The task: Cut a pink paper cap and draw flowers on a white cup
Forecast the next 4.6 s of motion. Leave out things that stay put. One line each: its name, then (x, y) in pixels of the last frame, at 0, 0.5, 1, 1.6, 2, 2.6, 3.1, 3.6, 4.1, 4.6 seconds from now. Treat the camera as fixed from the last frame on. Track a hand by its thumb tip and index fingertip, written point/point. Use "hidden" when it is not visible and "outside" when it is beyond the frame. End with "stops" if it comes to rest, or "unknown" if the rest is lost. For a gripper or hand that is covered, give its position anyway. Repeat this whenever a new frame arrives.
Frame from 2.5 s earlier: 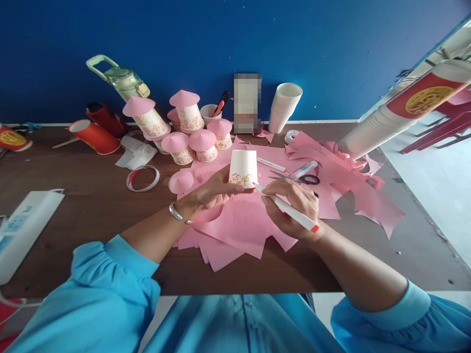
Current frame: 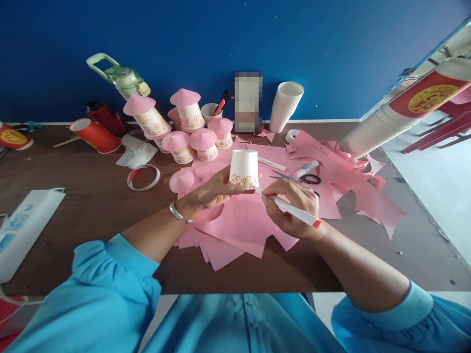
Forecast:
white marker with red end: (291, 209) (291, 207) (290, 208) (289, 209) (289, 209) (289, 207) (289, 197) (298, 200) (289, 206) (287, 205)
left hand: (250, 191)/(254, 184) (245, 194)/(253, 179) (248, 191)/(254, 181) (251, 192)/(257, 178) (252, 193)/(256, 178) (249, 193)/(255, 177) (246, 185)/(252, 178) (244, 183)/(252, 168) (241, 187)/(249, 175) (242, 189)/(252, 174)
right hand: (266, 193)/(265, 199) (267, 191)/(266, 197) (267, 193)/(266, 200) (266, 193)/(264, 200) (265, 193)/(264, 200) (266, 195)/(264, 201) (268, 186)/(266, 179) (273, 190)/(268, 184) (265, 194)/(265, 198) (264, 193)/(266, 198)

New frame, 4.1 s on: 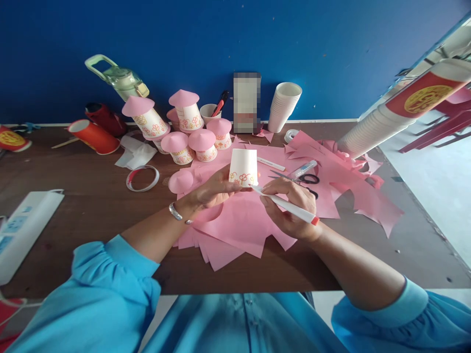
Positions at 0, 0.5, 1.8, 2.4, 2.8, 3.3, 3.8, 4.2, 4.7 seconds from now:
left hand: (240, 187)/(248, 175) (242, 189)/(250, 174) (248, 190)/(254, 177) (251, 188)/(255, 174) (249, 190)/(254, 174) (249, 190)/(255, 174) (246, 190)/(254, 175) (241, 193)/(248, 191) (245, 191)/(257, 183)

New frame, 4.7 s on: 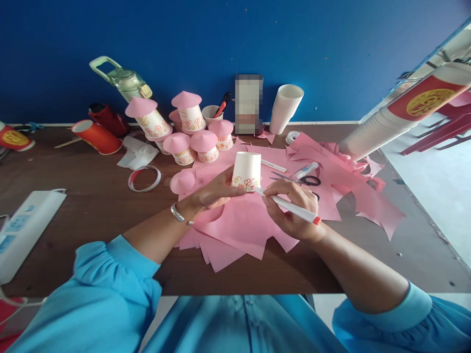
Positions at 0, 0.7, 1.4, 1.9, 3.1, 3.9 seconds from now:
white marker with red end: (290, 207) (291, 206) (285, 199) (291, 207) (285, 206) (289, 204)
left hand: (247, 193)/(259, 184) (245, 194)/(254, 184) (247, 186)/(256, 170) (240, 189)/(250, 182) (247, 192)/(258, 188) (246, 193)/(256, 189)
right hand: (266, 194)/(267, 200) (268, 195)/(266, 200) (266, 190)/(261, 182) (269, 197)/(264, 196) (265, 197)/(264, 200) (267, 193)/(268, 199)

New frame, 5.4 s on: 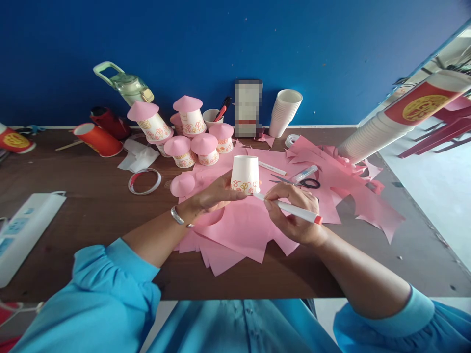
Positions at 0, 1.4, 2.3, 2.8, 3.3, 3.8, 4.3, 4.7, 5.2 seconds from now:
left hand: (245, 200)/(254, 192) (247, 197)/(254, 184) (243, 199)/(255, 191) (248, 199)/(255, 192) (244, 199)/(254, 189) (245, 198)/(256, 188) (247, 194)/(253, 179) (243, 194)/(252, 180) (240, 184)/(250, 180)
right hand: (269, 198)/(269, 205) (268, 198)/(265, 203) (269, 196)/(268, 201) (269, 197)/(267, 205) (271, 195)/(268, 201) (271, 195)/(270, 204) (276, 194)/(274, 194) (273, 195)/(271, 194) (272, 192)/(268, 186)

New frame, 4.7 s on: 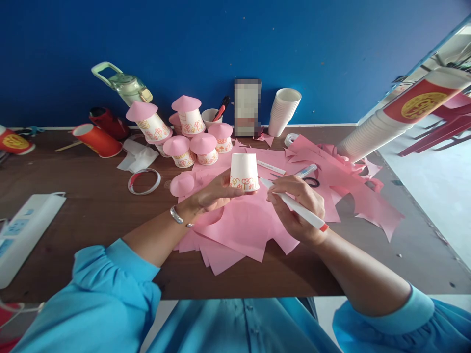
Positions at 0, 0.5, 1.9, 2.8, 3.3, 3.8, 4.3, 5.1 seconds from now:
white marker with red end: (295, 206) (289, 201) (289, 214) (283, 216) (285, 194) (283, 176) (281, 168) (276, 164)
left hand: (243, 194)/(251, 180) (239, 183)/(249, 179) (240, 186)/(249, 177) (245, 191)/(251, 189) (238, 184)/(246, 176) (259, 201)/(248, 167) (242, 178)/(233, 155) (234, 165)/(226, 158)
right hand: (272, 194)/(270, 193) (271, 191)/(266, 186) (267, 203)/(260, 194) (263, 201)/(260, 203) (270, 194)/(272, 174) (273, 179)/(271, 163) (264, 183)/(275, 152) (273, 173)/(270, 164)

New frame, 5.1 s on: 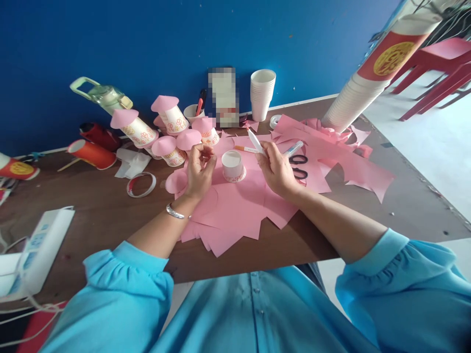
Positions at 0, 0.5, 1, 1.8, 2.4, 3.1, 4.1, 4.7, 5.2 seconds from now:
white paper cup with flower drawings: (233, 166) (225, 161) (221, 163) (223, 165) (224, 166) (219, 160) (216, 162) (223, 167) (229, 171)
white marker with red end: (259, 147) (265, 142) (257, 189) (252, 199) (253, 197) (253, 192) (254, 183) (254, 177) (257, 155)
left hand: (218, 155)/(212, 149) (227, 161)/(220, 149) (218, 156)/(220, 156) (225, 158)/(222, 158) (225, 159)/(223, 160) (219, 160)/(217, 156) (208, 152)/(221, 151) unknown
right hand: (258, 156)/(254, 148) (265, 153)/(257, 143) (246, 185)/(235, 183) (243, 193)/(238, 194) (244, 191)/(238, 192) (245, 186)/(238, 189) (249, 181)/(235, 176) (248, 178)/(237, 172) (253, 164)/(244, 150)

